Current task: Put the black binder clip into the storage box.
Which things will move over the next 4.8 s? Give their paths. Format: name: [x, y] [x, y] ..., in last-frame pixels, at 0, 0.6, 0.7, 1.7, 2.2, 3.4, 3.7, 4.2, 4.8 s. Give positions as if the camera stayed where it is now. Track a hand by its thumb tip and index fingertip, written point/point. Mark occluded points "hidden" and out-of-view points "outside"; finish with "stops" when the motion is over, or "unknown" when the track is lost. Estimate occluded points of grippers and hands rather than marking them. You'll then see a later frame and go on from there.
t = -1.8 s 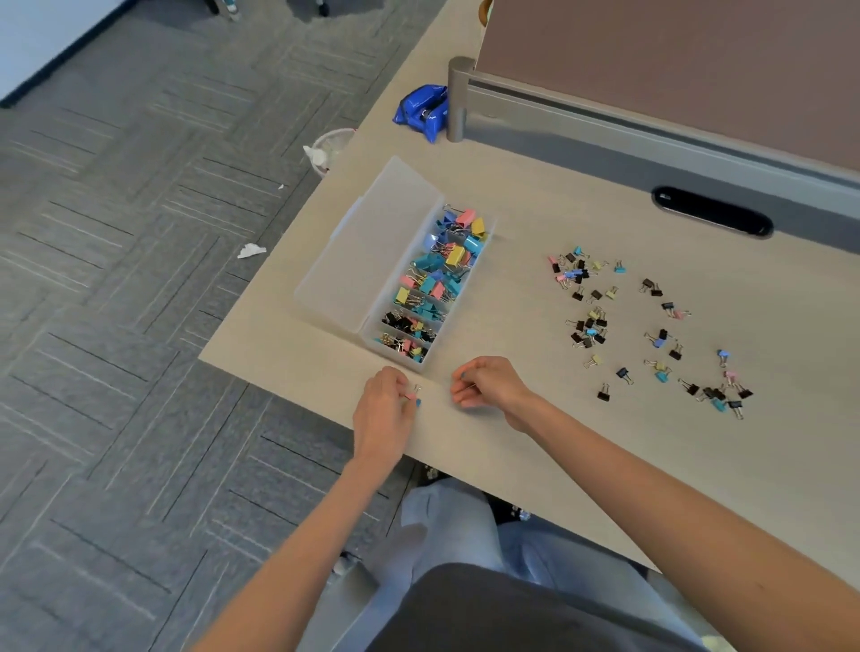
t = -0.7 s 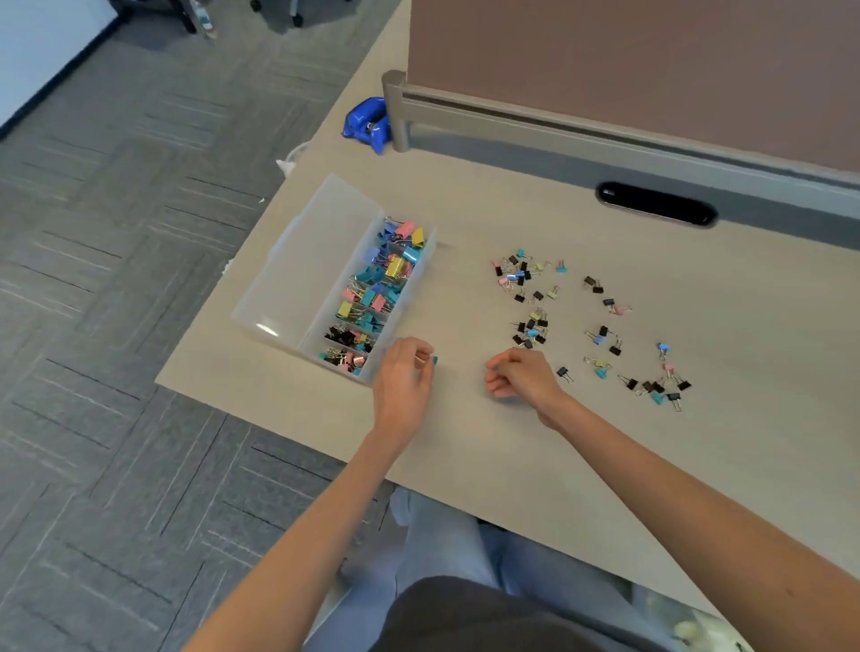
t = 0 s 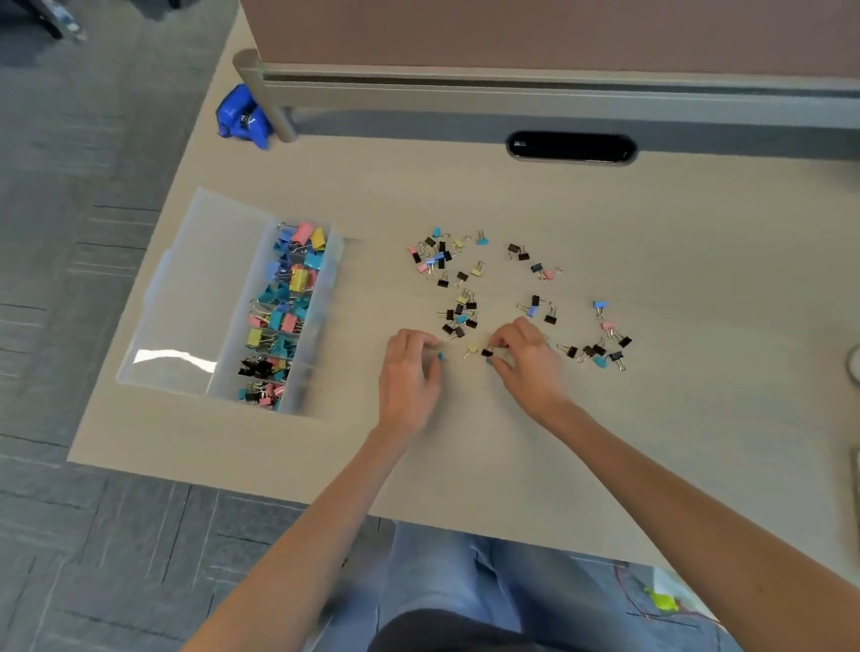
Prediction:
bunch of assorted binder clips: [435, 258] [435, 258] [435, 258] [467, 265] [482, 283] hidden hidden [478, 286] [471, 302]
bunch of assorted binder clips: [602, 347] [595, 348] [585, 351] [529, 307] [520, 298] hidden hidden hidden [544, 301]
left hand: [433, 359]/[437, 343] [519, 338]/[522, 298] [508, 329]/[516, 289] [473, 265]/[472, 235] [496, 313]/[493, 258] [496, 273]/[488, 292] [495, 274]/[487, 297] [480, 242]/[478, 273] [490, 286]/[483, 287]
right hand: [494, 358]/[495, 346] [547, 363]/[613, 317] [541, 353]/[606, 307] [493, 344]/[541, 291] [505, 294]/[525, 257] [529, 276]/[536, 299] [528, 280]/[536, 301] [564, 251]/[563, 287] [533, 273]/[541, 281]

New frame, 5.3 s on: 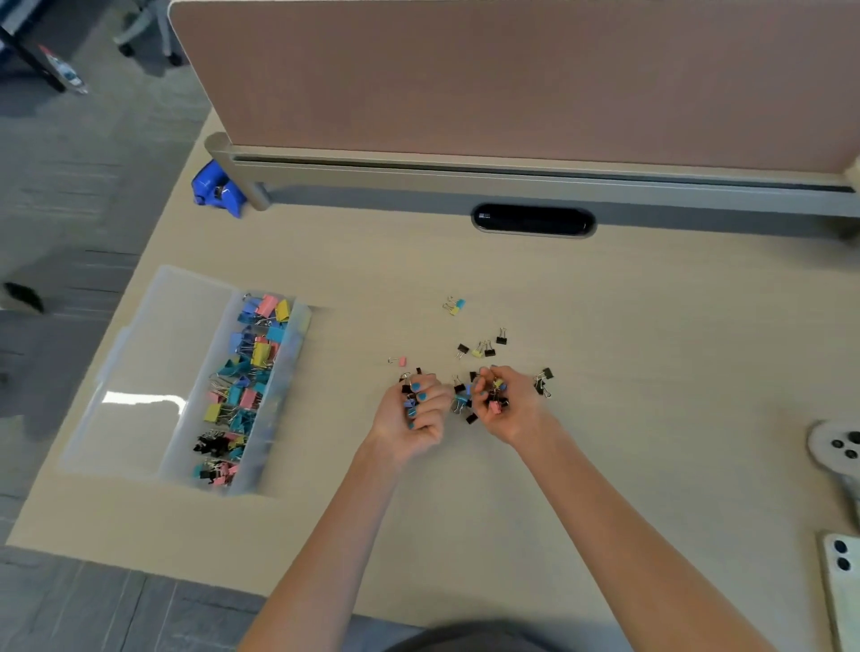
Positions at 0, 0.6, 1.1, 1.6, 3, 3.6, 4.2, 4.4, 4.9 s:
bunch of assorted binder clips: [375, 399] [303, 423] [147, 444] [114, 453] [184, 475] hidden hidden hidden hidden
bunch of assorted binder clips: [494, 394] [393, 415] [238, 434] [204, 449] [200, 481] hidden hidden hidden hidden
bunch of assorted binder clips: hidden hidden [413, 382] [413, 382] [413, 382] [413, 382] [413, 382] [420, 388] [468, 390]
bunch of assorted binder clips: hidden hidden [480, 391] [480, 391] [480, 391] [480, 391] [480, 391] [480, 391] [516, 399]
right hand: [488, 370]/[483, 374] [383, 399]/[367, 399] [230, 418]/[208, 427] [189, 444]/[182, 451] [229, 438]/[219, 452] [328, 406]/[311, 410] [522, 411]/[510, 399] [514, 408]/[545, 374] [487, 438]/[535, 369]

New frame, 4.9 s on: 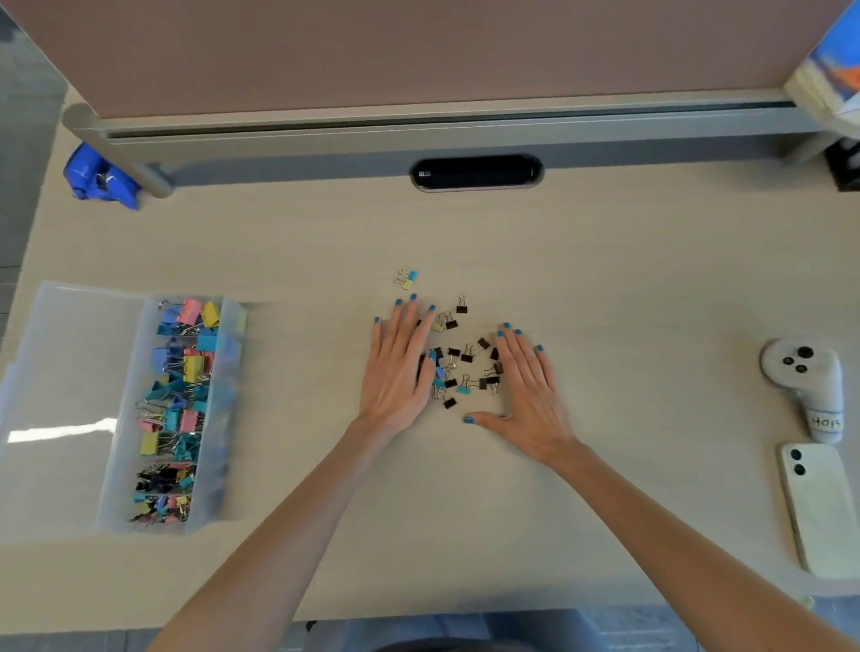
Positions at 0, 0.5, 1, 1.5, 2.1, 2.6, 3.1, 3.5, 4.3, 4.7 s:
bunch of assorted binder clips: [435, 367] [435, 365] [408, 353] [422, 355] [425, 349] [395, 347] [362, 344] [275, 366] [86, 491] [129, 497]
bunch of assorted binder clips: [486, 368] [476, 362] [448, 340] [451, 346] [467, 336] [481, 328] [461, 352] [383, 367] [185, 439] [201, 456]
left hand: [423, 354]/[427, 308] [434, 350]/[437, 313] [408, 364]/[406, 317] [437, 362]/[434, 316] [432, 345]/[413, 343] [427, 343]/[416, 360] [367, 318]/[361, 334] [301, 331]/[283, 349] [103, 469]/[135, 475] [133, 484]/[160, 483]
right hand: [462, 414]/[501, 334] [451, 404]/[482, 321] [436, 350]/[435, 316] [449, 339]/[455, 329] [454, 340]/[463, 350] [472, 314]/[485, 338] [444, 325]/[457, 344] [359, 336]/[373, 358] [146, 424]/[140, 434] [165, 450]/[161, 447]

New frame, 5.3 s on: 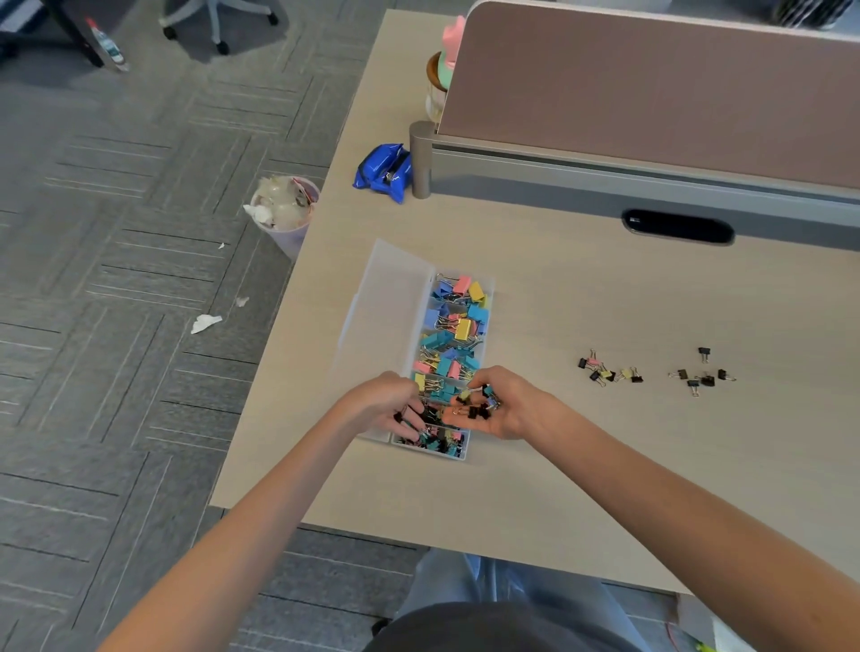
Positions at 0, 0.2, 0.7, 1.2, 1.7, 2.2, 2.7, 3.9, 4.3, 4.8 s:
bunch of assorted binder clips: [481, 402] [448, 410] [439, 417] hidden hidden hidden hidden hidden hidden hidden
small bunch of binder clips: [601, 370] [601, 370] [601, 370] [601, 370] [601, 370] [601, 370] [601, 370] [649, 372] [646, 378] hidden
bunch of black binder clips: [703, 375] [703, 375] [703, 375] [703, 375] [703, 375] [703, 375] [703, 375] [689, 384] [673, 369] hidden
left hand: [412, 395]/[416, 411] [408, 396]/[412, 412] [401, 413]/[417, 409] [389, 390]/[404, 386] [382, 392]/[395, 388] [416, 390]/[425, 384] [561, 380]/[568, 378] [661, 372]/[649, 364] stops
right hand: [462, 392]/[458, 392] [451, 394]/[446, 400] [464, 401]/[462, 408] [421, 393]/[423, 369] [430, 385]/[428, 390] [454, 399]/[448, 392] [597, 385]/[598, 381] [686, 389]/[707, 345] [691, 365]/[698, 365] [686, 365]/[700, 380]

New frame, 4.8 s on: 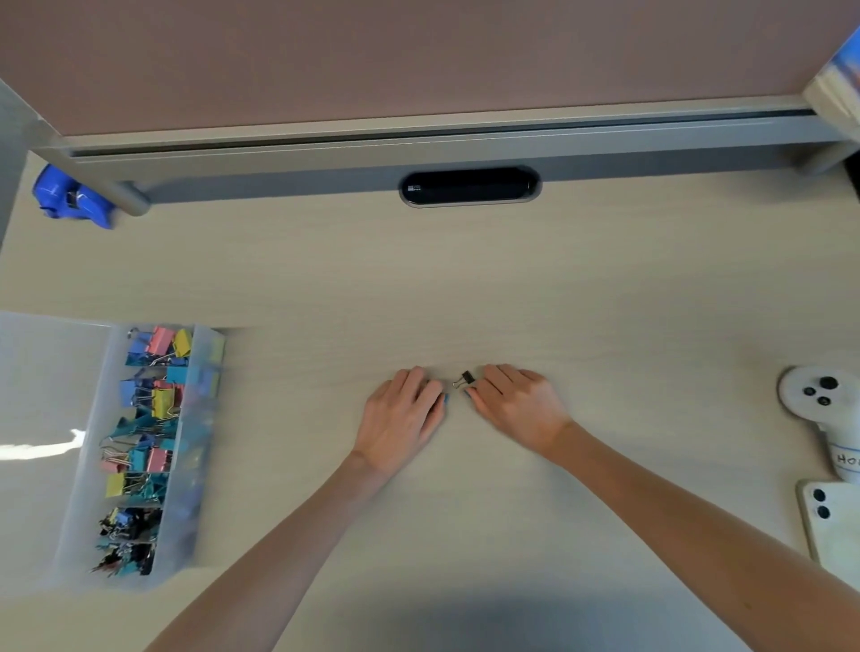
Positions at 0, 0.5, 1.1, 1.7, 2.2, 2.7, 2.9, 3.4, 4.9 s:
small bunch of binder clips: hidden hidden [382, 403] [361, 425] [350, 428] [362, 425] [367, 423] [381, 419] [33, 608]
bunch of black binder clips: hidden hidden [514, 394] [483, 405] [492, 411] hidden hidden hidden [150, 551]
left hand: [435, 389]/[427, 393] [436, 390]/[424, 409] [385, 354]/[377, 390] [376, 398]/[376, 401] [340, 397]/[342, 417] [359, 405]/[341, 429] [351, 408]/[341, 430] [388, 397]/[370, 429] [52, 580]/[89, 567]
right hand: [471, 378]/[491, 391] [470, 382]/[493, 400] [497, 341]/[518, 373] [454, 364]/[468, 384] [475, 381]/[457, 394] [515, 412]/[529, 412] [530, 422]/[539, 405] [549, 405]/[555, 397] [132, 532]/[106, 553]

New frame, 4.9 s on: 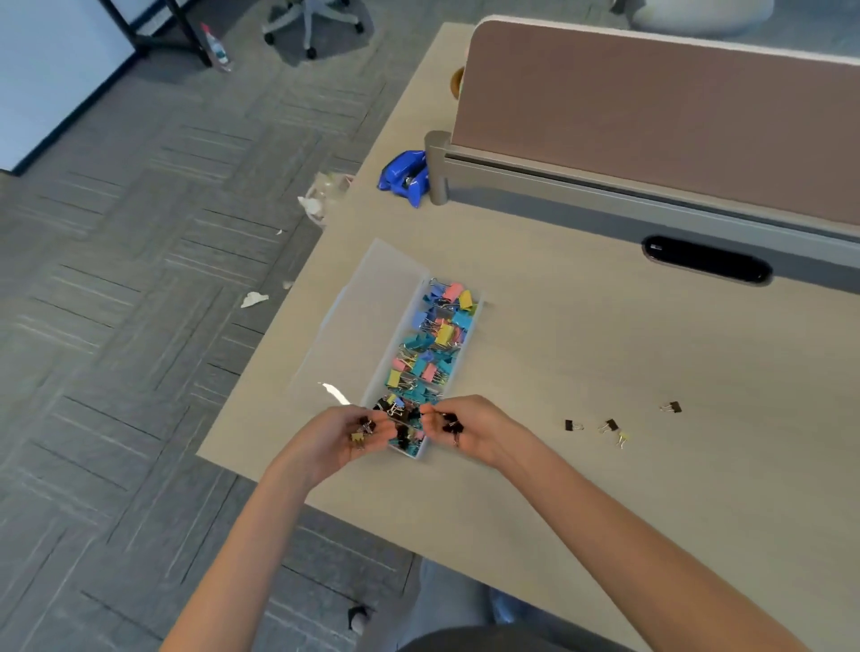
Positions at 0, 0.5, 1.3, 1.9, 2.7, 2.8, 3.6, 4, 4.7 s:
small bunch of binder clips: [363, 430] [377, 415] [383, 429] hidden hidden hidden hidden hidden hidden
bunch of black binder clips: [451, 425] [413, 421] [398, 437] hidden hidden hidden hidden hidden hidden
black binder clip: [675, 406] [675, 406] [675, 406] [675, 406] [675, 406] [675, 406] [675, 406] [675, 406] [636, 413]
black binder clip: [611, 425] [611, 425] [611, 425] [611, 425] [611, 425] [611, 425] [611, 425] [609, 424] [598, 404]
yellow binder clip: [622, 437] [622, 437] [622, 437] hidden hidden hidden [702, 431] hidden hidden
left hand: [377, 417]/[391, 421] [369, 405]/[374, 415] [360, 396]/[378, 399] [512, 416]/[523, 424] [570, 423]/[573, 413] [579, 422]/[573, 411] [624, 411]/[628, 412] [621, 423]/[604, 408] [603, 407]/[596, 401]
right hand: [431, 409]/[421, 414] [401, 421]/[397, 420] [410, 412]/[402, 411] [573, 428]/[561, 422] [630, 432]/[630, 424] [634, 434]/[631, 426] [681, 414]/[675, 412] [693, 414]/[689, 394] [651, 413]/[649, 403]

